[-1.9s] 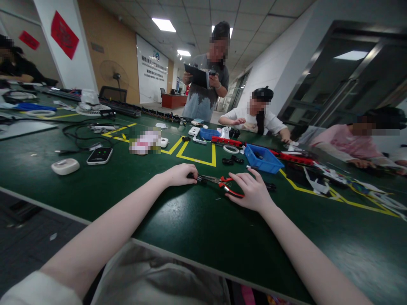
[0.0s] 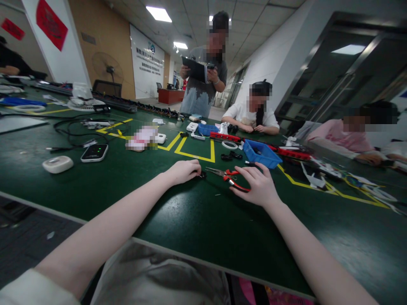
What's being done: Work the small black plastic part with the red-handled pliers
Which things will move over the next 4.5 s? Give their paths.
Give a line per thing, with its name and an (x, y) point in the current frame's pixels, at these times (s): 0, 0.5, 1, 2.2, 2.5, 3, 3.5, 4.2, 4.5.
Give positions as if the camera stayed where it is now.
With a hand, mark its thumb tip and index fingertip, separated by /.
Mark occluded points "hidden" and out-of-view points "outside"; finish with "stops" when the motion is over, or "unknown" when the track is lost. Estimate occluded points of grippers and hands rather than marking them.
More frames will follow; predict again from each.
red-handled needle-nose pliers: (228, 176) (225, 176) (223, 177) (225, 176) (224, 180) stops
right hand: (233, 186)/(234, 167) (229, 187)/(229, 167) (226, 187)/(227, 170) (228, 187)/(229, 174) (228, 189)/(227, 177) stops

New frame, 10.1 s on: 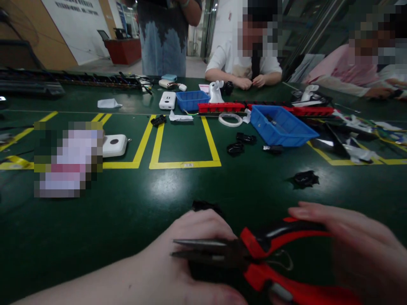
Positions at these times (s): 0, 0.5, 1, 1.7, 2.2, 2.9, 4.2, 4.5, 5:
red-handled needle-nose pliers: (264, 258) (266, 225) (264, 223) (260, 220) (275, 209) (286, 207) (292, 210) (279, 220) (270, 223)
small black plastic part: (206, 209) (210, 214) (208, 213) (208, 212) (206, 211) (205, 207) (210, 227) stops
left hand: (246, 297)/(243, 252) (206, 225)/(218, 213) (204, 220)/(219, 209) (201, 218)/(218, 210) (205, 218)/(216, 206) (201, 195)/(213, 202) (196, 207)/(209, 180) (190, 206)/(202, 185) (196, 216)/(212, 184)
right hand: (278, 273)/(309, 215) (284, 244)/(293, 190) unknown

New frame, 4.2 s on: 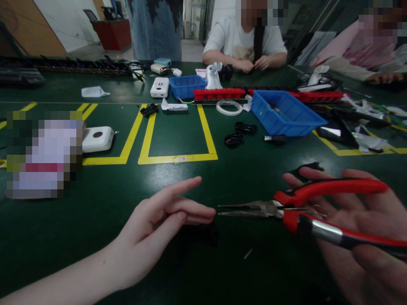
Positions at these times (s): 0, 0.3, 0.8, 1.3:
red-handled needle-nose pliers: (298, 213) (282, 224) (270, 228) (256, 232)
left hand: (184, 208)/(200, 177) (178, 207)/(192, 182) (184, 218)/(203, 183) (188, 234)/(213, 185)
right hand: (344, 228)/(339, 171) (323, 244)/(319, 178) (328, 254)/(309, 181) (295, 245)/(289, 184)

